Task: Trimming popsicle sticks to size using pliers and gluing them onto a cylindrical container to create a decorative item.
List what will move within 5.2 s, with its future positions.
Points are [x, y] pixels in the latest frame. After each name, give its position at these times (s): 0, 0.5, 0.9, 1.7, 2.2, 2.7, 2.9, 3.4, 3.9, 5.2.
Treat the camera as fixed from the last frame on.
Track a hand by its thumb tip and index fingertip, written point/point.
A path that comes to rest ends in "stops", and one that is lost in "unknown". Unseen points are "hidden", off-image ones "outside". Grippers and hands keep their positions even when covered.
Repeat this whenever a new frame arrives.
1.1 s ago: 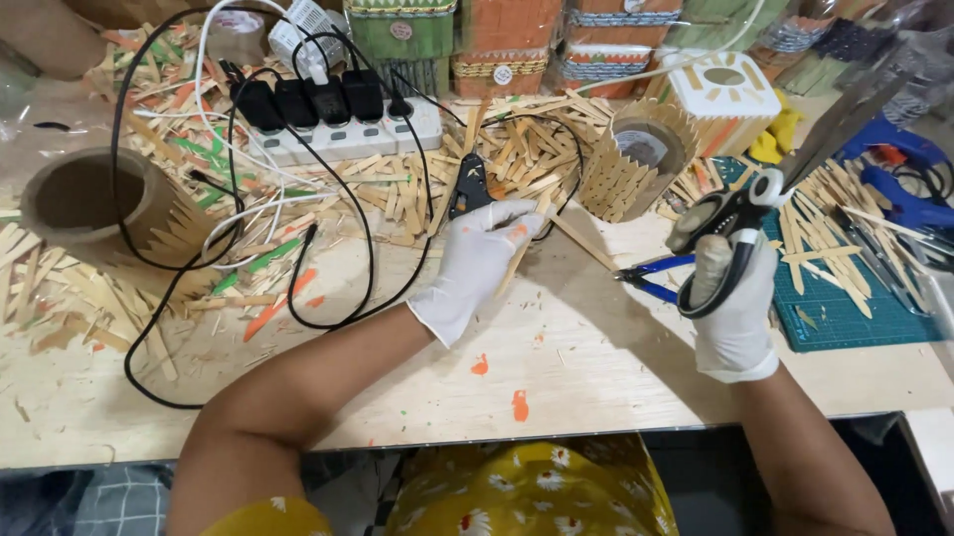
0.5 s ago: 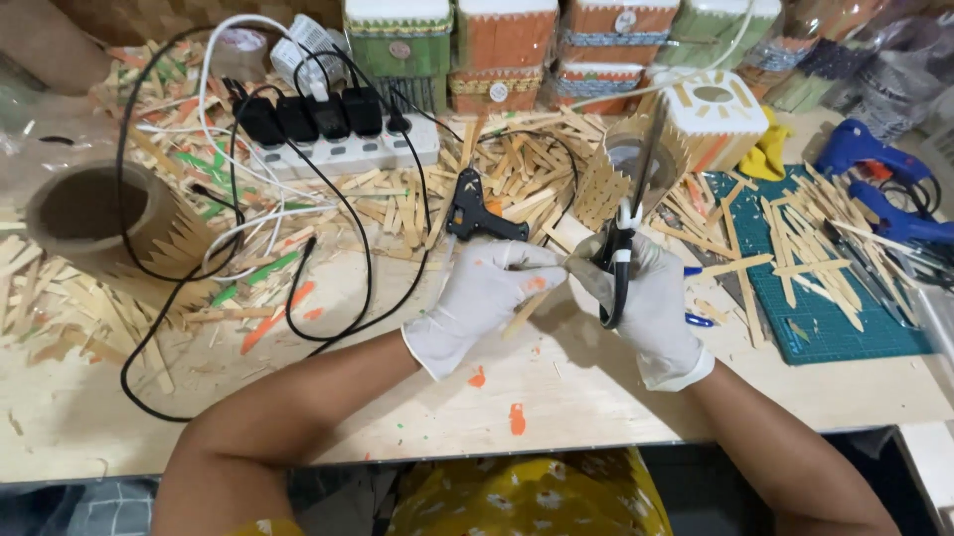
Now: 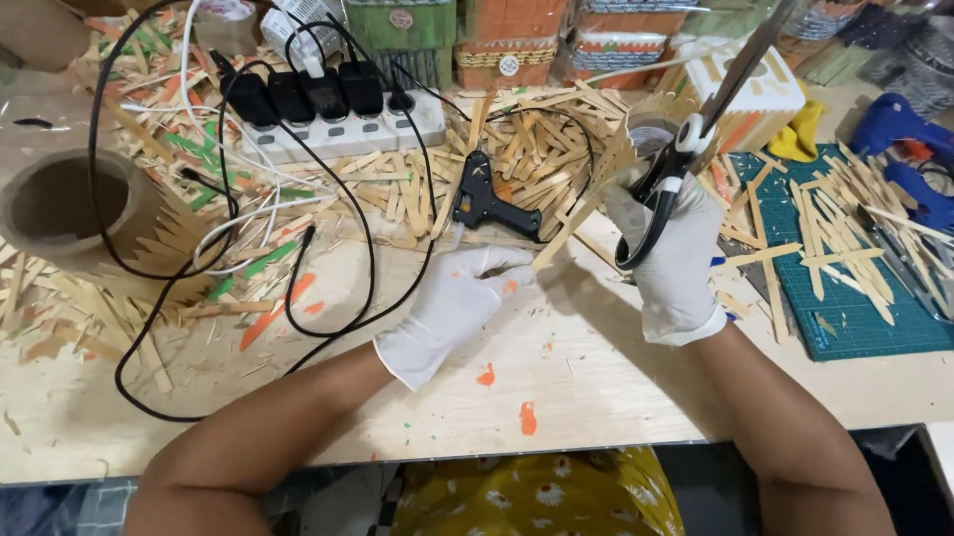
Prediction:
large scissors with black and white handles: [690, 141] [555, 245] [534, 258] [540, 254] [532, 267] [534, 274] stops
wooden popsicle stick: [571, 223] [516, 159] [538, 174] [542, 175] [528, 170] [539, 177] [533, 178] [531, 186] [522, 178] [534, 189]
left hand: [530, 277]/[533, 260] [501, 239]/[496, 217] [521, 255]/[507, 231] [497, 232]/[503, 233] [521, 247]/[516, 247] [512, 257]/[509, 252] [511, 259]/[508, 255] [517, 263]/[512, 258] [516, 253]/[511, 272] [517, 265]/[515, 268]
right hand: [595, 188]/[616, 177] [524, 305]/[545, 288] [518, 324]/[534, 302] [525, 313]/[537, 303] [518, 334]/[535, 306] [525, 335]/[533, 316] [526, 332]/[526, 315] [525, 327]/[546, 326] [526, 331]/[532, 317] [539, 334]/[543, 325]

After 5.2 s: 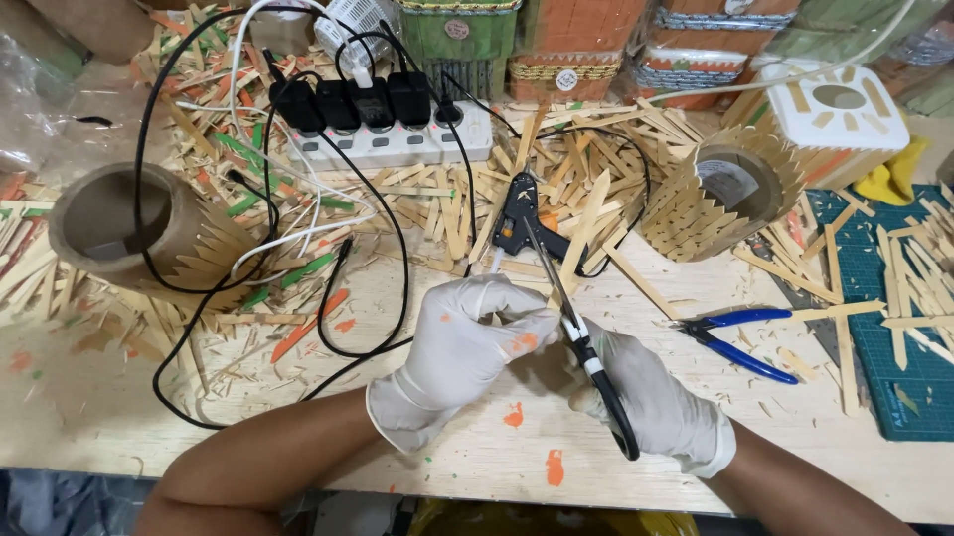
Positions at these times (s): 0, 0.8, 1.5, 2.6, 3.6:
large scissors with black and white handles: [574, 323] [565, 315] [580, 289] [564, 301] [567, 306]
wooden popsicle stick: [580, 238] [567, 230] [571, 239] [550, 275] [549, 279]
left hand: [554, 320]/[552, 322] [546, 300]/[540, 296] [549, 294]/[548, 290] stops
right hand: [571, 394]/[576, 376] [559, 376]/[567, 355] [573, 351]/[585, 345] [562, 362]/[566, 354] [558, 364]/[576, 355]

